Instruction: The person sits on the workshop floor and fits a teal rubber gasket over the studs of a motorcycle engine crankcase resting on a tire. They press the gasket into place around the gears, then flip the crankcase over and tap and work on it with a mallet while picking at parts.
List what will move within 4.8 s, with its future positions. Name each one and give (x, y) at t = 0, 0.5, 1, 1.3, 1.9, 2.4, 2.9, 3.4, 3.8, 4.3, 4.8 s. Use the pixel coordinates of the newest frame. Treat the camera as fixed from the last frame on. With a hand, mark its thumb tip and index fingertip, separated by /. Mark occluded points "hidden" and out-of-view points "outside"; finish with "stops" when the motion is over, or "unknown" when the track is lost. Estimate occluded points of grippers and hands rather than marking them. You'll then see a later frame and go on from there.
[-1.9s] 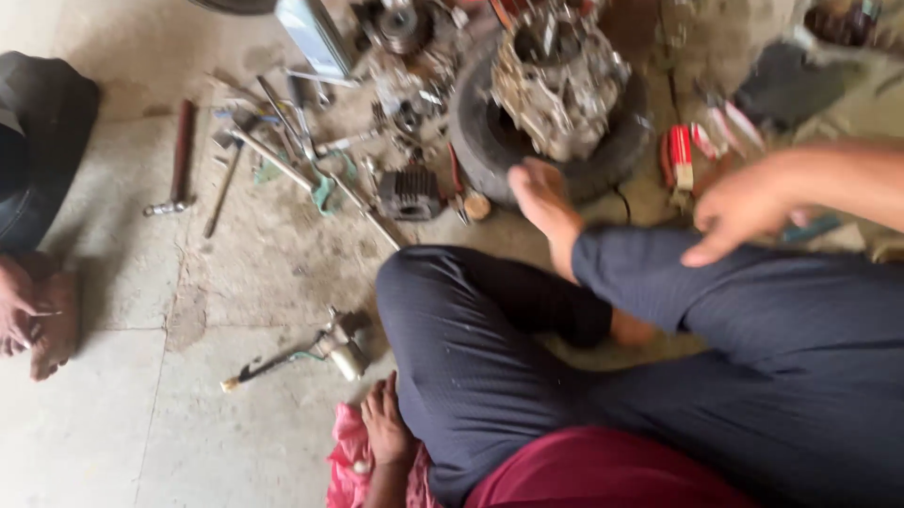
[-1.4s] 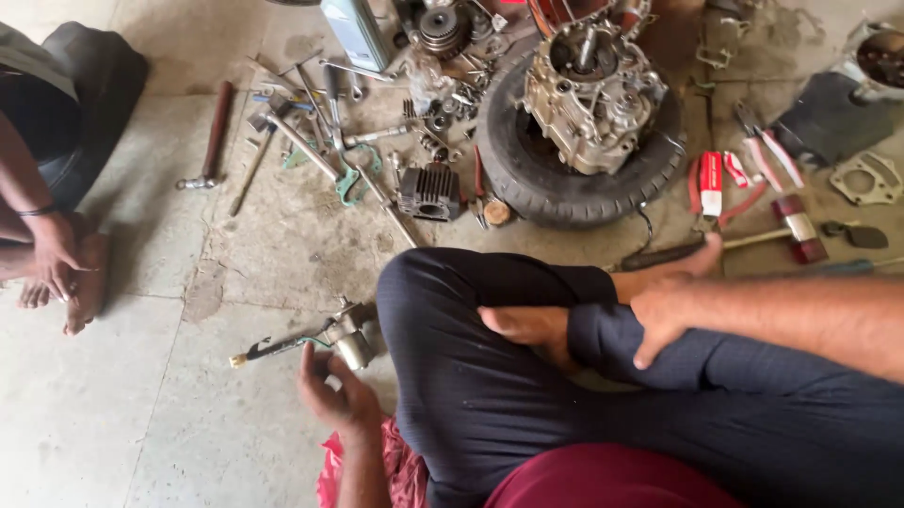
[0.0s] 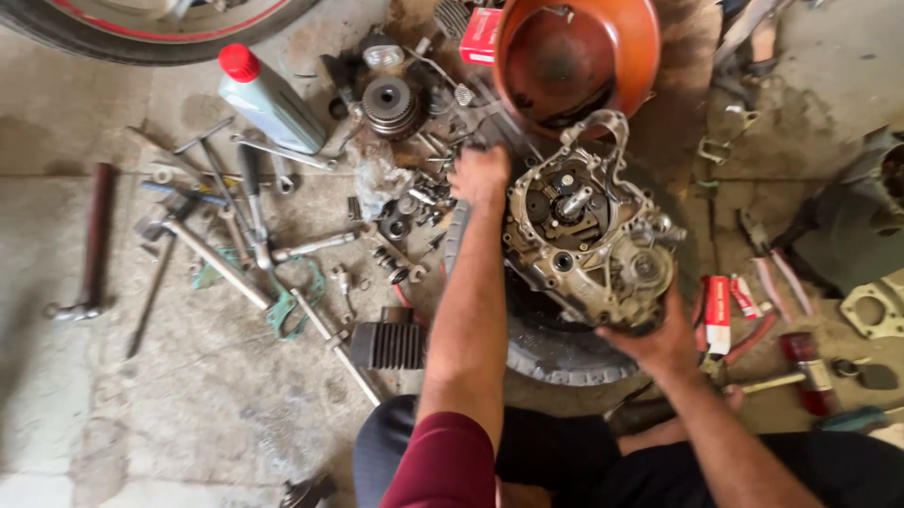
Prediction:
metal engine crankcase with long studs: (590, 233) (592, 252) (579, 231) stops
small dark bolt: hidden hidden hidden hidden hidden (336, 174) (537, 306) (585, 324) (488, 244) (480, 221) (497, 214)
left hand: (499, 153)/(476, 157) (474, 202)/(450, 208) (383, 194)/(389, 187) (423, 177)/(419, 151) (429, 174)/(421, 164) (351, 174)/(346, 166) (525, 308)/(532, 302) (580, 334)/(578, 320) (482, 255)/(487, 253) (478, 229)/(475, 224) (489, 232)/(494, 219)
right hand: (601, 335)/(665, 267) (641, 340)/(660, 250) (694, 377)/(699, 305) (696, 370)/(694, 337) (692, 355)/(692, 325) (687, 341)/(691, 320) (620, 351)/(618, 318) (589, 349)/(595, 314) (583, 363)/(584, 319) (580, 367)/(579, 319) (577, 367)/(576, 319)

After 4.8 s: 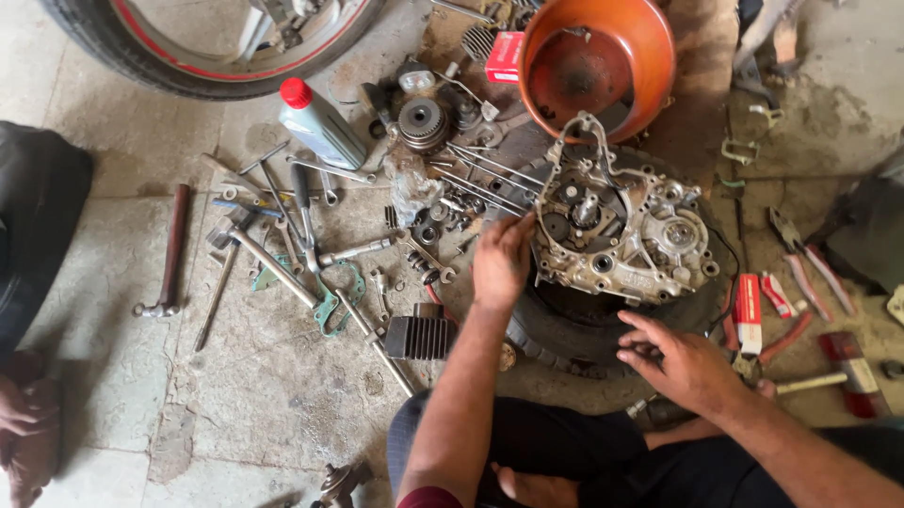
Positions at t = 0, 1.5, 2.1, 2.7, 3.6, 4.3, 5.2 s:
small steel bolt: hidden hidden (426, 204) (532, 243) hidden hidden hidden
left hand: (527, 230)/(531, 217) (452, 158)/(466, 150) (413, 202)/(424, 198) (531, 251)/(523, 244) (426, 195)/(422, 190) (470, 154)/(458, 154) (550, 261)/(546, 260)
right hand: (624, 361)/(621, 312) (609, 390)/(597, 336) (600, 380)/(586, 332) (598, 379)/(584, 331) (602, 386)/(586, 331) (605, 384)/(591, 330) (597, 383)/(578, 334)

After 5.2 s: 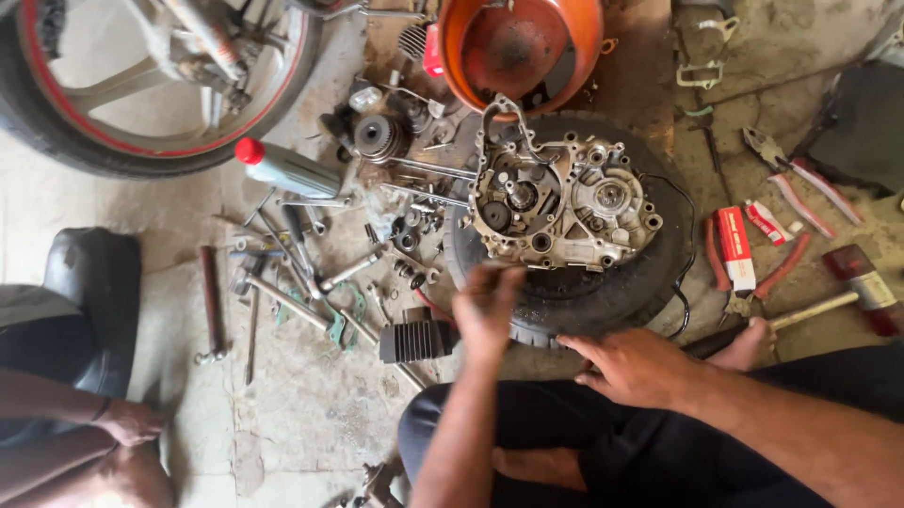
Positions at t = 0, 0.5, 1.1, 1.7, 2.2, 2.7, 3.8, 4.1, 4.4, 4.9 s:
small steel bolt: (504, 267) (529, 274) hidden hidden hidden hidden hidden hidden hidden hidden
small steel bolt: hidden hidden hidden hidden hidden (315, 208) (597, 275) (604, 277) hidden hidden
left hand: (510, 271)/(507, 270) (536, 274)/(528, 269) (529, 289)/(536, 263) (387, 203)/(388, 194) (399, 175)/(399, 174) (331, 212)/(329, 208) (592, 278)/(585, 273) (597, 284)/(593, 274) (602, 292)/(588, 262) (499, 284)/(484, 272)
right hand: (582, 386)/(555, 338) (578, 387)/(554, 336) (582, 388)/(555, 338) (587, 398)/(563, 346) (590, 403)/(567, 345) (582, 398)/(562, 346) (578, 410)/(560, 370) (578, 408)/(556, 365) (579, 411)/(565, 376) (583, 427)/(559, 379)

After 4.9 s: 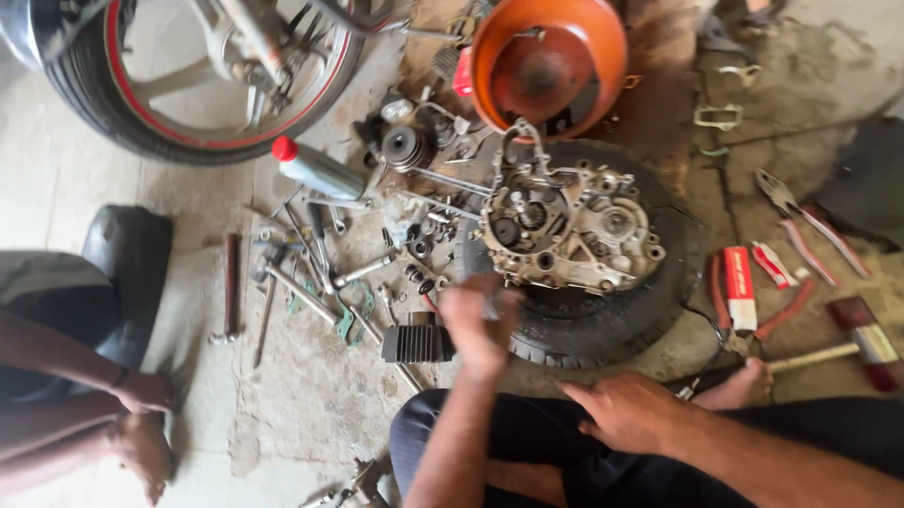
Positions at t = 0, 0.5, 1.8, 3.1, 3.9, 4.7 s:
long steel bolt: hidden hidden hidden (713, 235) (720, 229) (694, 165)
thin dark bolts: hidden hidden hidden (560, 306) (467, 258) (481, 250)
left hand: (512, 289)/(499, 276) (426, 204)/(420, 191) (439, 199)/(440, 184) (573, 305)/(573, 302) (469, 260)/(471, 263) (485, 255)/(487, 256)
right hand: (585, 434)/(565, 386) (597, 423)/(573, 377) (611, 419)/(590, 373) (737, 227)/(747, 217) (739, 237)/(725, 221) (712, 159)/(722, 147)

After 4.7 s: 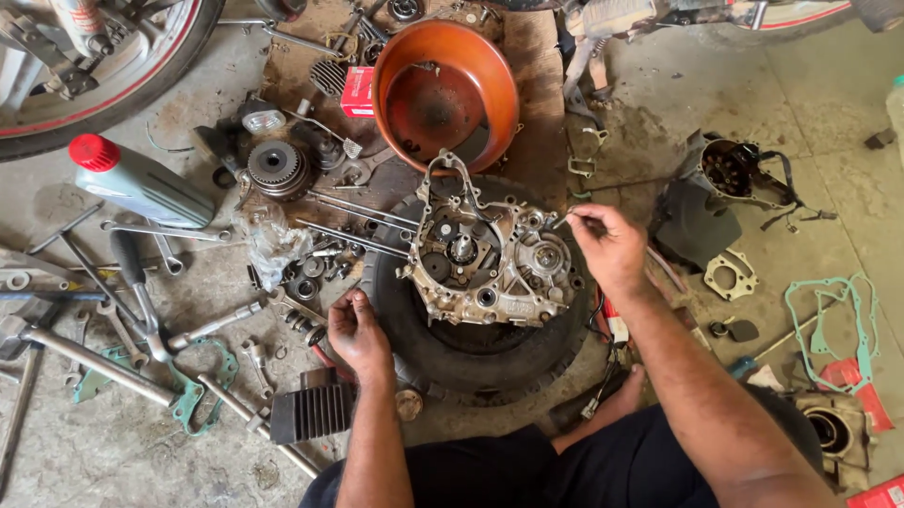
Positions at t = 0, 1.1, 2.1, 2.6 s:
thin dark bolts: (353, 289) (344, 297) (317, 294) (339, 296)
left hand: (359, 294)/(360, 296) (355, 297)/(358, 297) (331, 297)/(339, 298) (338, 306)/(345, 307)
right hand: (572, 218)/(579, 210) (595, 207)/(588, 208) (336, 193)/(338, 191) (415, 97)/(414, 80)

